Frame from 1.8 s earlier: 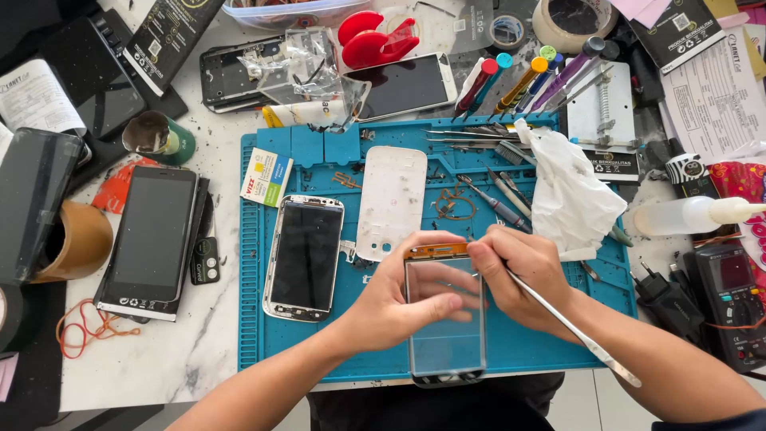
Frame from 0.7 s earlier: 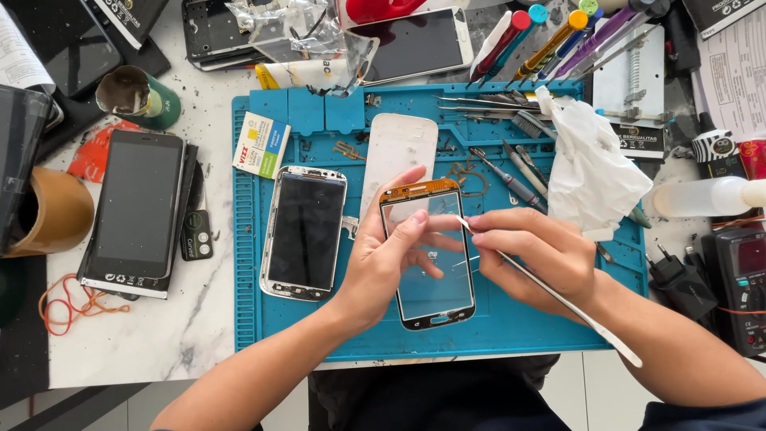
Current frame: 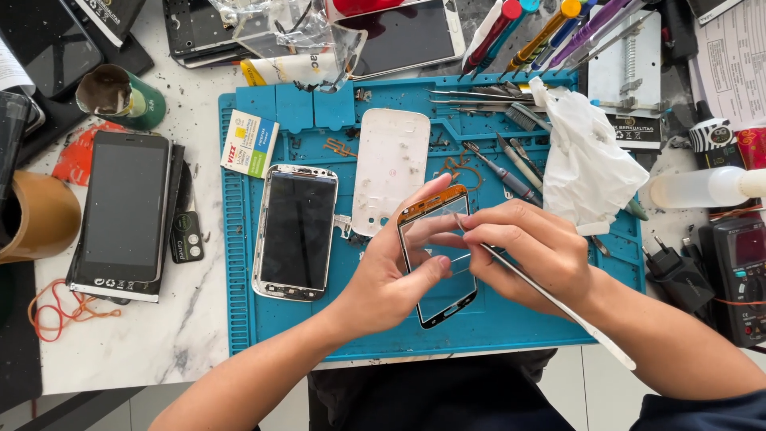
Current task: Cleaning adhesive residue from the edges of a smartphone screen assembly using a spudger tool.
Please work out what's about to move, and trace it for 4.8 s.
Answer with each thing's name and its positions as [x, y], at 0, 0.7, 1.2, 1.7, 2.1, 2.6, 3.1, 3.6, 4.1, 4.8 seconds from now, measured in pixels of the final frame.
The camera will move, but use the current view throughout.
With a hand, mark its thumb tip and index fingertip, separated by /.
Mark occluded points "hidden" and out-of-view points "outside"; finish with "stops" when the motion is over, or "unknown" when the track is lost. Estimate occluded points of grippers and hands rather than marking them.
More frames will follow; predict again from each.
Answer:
phone front glass panel with orange strip: [438, 256] [443, 265] [447, 277] [446, 276] [444, 270] stops
long metal spudger: [546, 293] [540, 307] [528, 296] [524, 296] [521, 283] [523, 277] [519, 281] [534, 274] [521, 279] [525, 281]
left hand: [450, 260]/[446, 182] [454, 265]/[449, 187] [457, 272]/[463, 206] [455, 270]/[460, 204] [452, 265]/[454, 202] [452, 263]/[455, 206] [450, 260]/[455, 207] [450, 263]/[450, 204] [449, 261]/[453, 210] [449, 258]/[447, 201]
right hand: [471, 238]/[471, 239] [463, 251]/[473, 242] [457, 233]/[471, 242] [454, 237]/[468, 243] [451, 228]/[465, 238] [453, 222]/[464, 233] [447, 231]/[457, 239] stops

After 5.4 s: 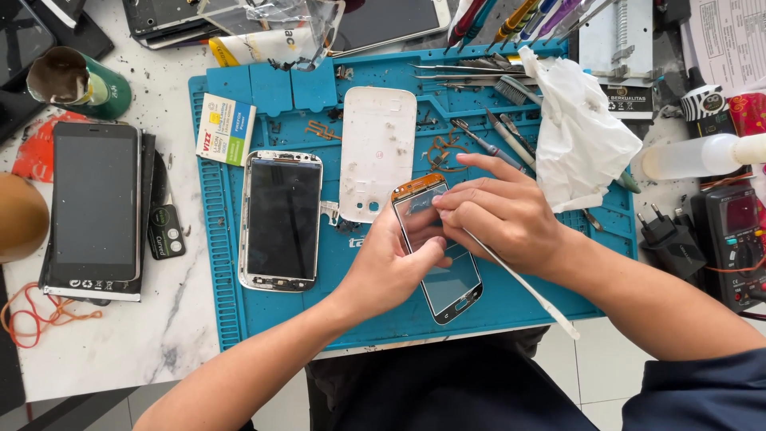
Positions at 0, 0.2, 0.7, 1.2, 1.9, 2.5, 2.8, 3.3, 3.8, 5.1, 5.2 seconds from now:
phone front glass panel with orange strip: [437, 249] [438, 252] [440, 252] [439, 251] [438, 251] [409, 245] [401, 245] [408, 256] [409, 259] [435, 239] [436, 240]
long metal spudger: [509, 271] [530, 259] [529, 259] [531, 262] [530, 257] [597, 200] [506, 100] [496, 98] [481, 91] stops
left hand: [443, 246]/[443, 187] [444, 246]/[443, 187] [446, 245]/[445, 190] [446, 244]/[442, 186] [444, 245]/[442, 182] [426, 218]/[438, 203] [417, 204]/[425, 209] [426, 211]/[431, 227] [436, 221]/[429, 244] [434, 228]/[443, 202] [434, 229]/[443, 203]
right hand: [434, 218]/[449, 225] [439, 222]/[455, 227] [442, 220]/[456, 228] [444, 222]/[460, 228] [444, 208]/[456, 217] [485, 177]/[487, 168] [486, 167]/[486, 137] [527, 111]/[523, 105] [499, 133]/[501, 121] [463, 215]/[443, 201] [461, 214]/[442, 199]

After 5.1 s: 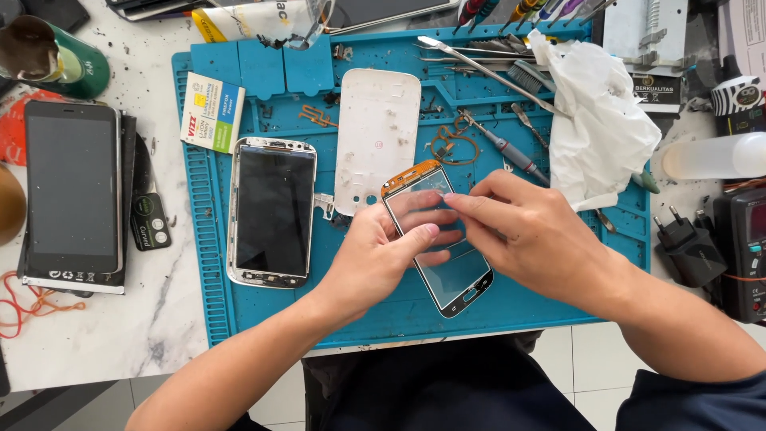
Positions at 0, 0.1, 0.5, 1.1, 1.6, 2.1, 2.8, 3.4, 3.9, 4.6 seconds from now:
right hand: [468, 214]/[446, 198] [466, 212]/[446, 196] [461, 207]/[440, 192] [466, 215]/[440, 195] [455, 206]/[432, 190] [465, 217]/[437, 198] [444, 207]/[425, 189] [449, 208]/[430, 189] [459, 214]/[437, 193] [449, 205]/[430, 190]

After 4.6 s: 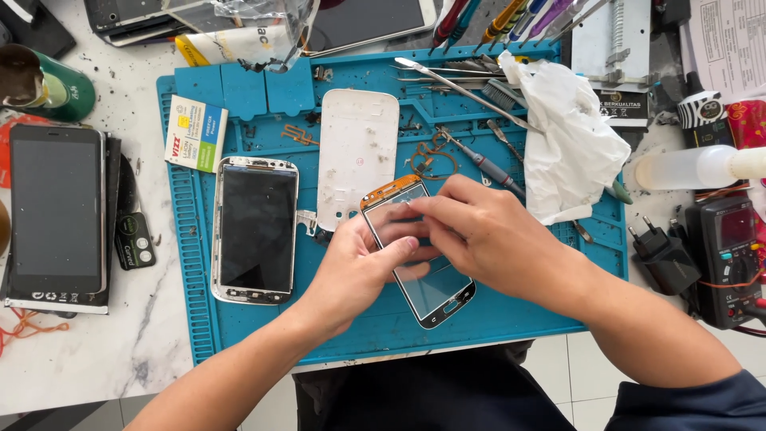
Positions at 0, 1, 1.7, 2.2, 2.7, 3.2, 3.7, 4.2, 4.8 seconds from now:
right hand: [429, 220]/[410, 206] [425, 216]/[407, 203] [435, 220]/[414, 208] [435, 219]/[417, 210] [433, 215]/[422, 210] [434, 210]/[422, 206] [437, 208]/[424, 204] [437, 206]/[423, 197] [436, 208]/[424, 196]

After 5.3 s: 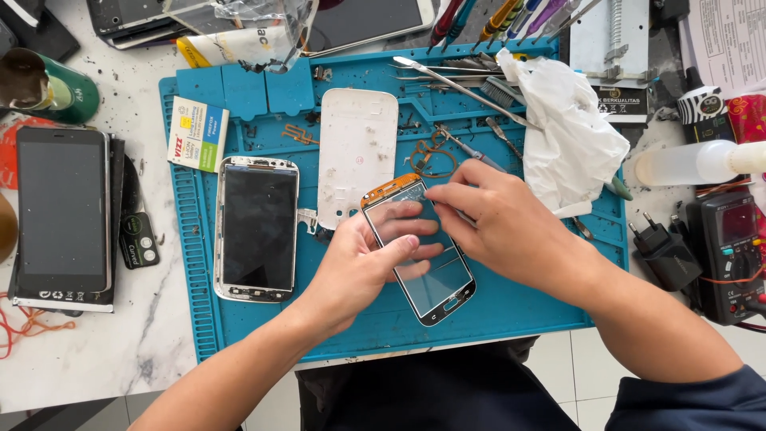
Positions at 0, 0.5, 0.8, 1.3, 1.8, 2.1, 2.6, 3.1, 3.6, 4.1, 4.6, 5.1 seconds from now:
thin scraper with cream handle: [467, 219] [469, 222] [461, 217] [461, 218] [463, 219] [459, 211] [461, 219] [479, 193] [499, 165] [487, 170] [494, 163] [474, 178]
right hand: [437, 208]/[427, 198] [441, 212]/[429, 202] [434, 204]/[424, 193] [436, 203]/[425, 189] [436, 207]/[424, 194] [433, 199]/[420, 189] [435, 208]/[422, 199] [439, 205]/[421, 193] [450, 184]/[433, 190] [439, 189]/[423, 200] [448, 179]/[432, 189] [427, 198]/[408, 208]

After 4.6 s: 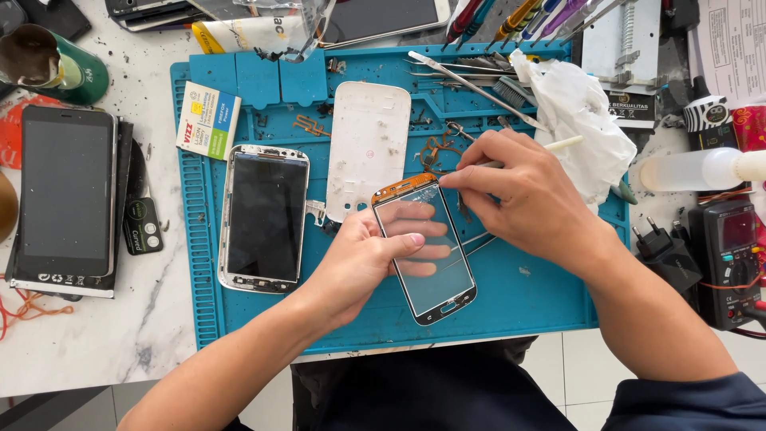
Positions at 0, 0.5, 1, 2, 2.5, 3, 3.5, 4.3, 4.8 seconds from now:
thin scraper with cream handle: [507, 162] [488, 175] [503, 164] [493, 171] [498, 172] [496, 173] [493, 179] hidden hidden
right hand: [460, 176]/[444, 185] [439, 194]/[420, 203] [454, 187]/[442, 194] [444, 192]/[430, 199] [444, 190]/[432, 199] [445, 191]/[431, 200] [443, 195]/[422, 207] [450, 224]/[431, 222] [432, 214]/[420, 210]

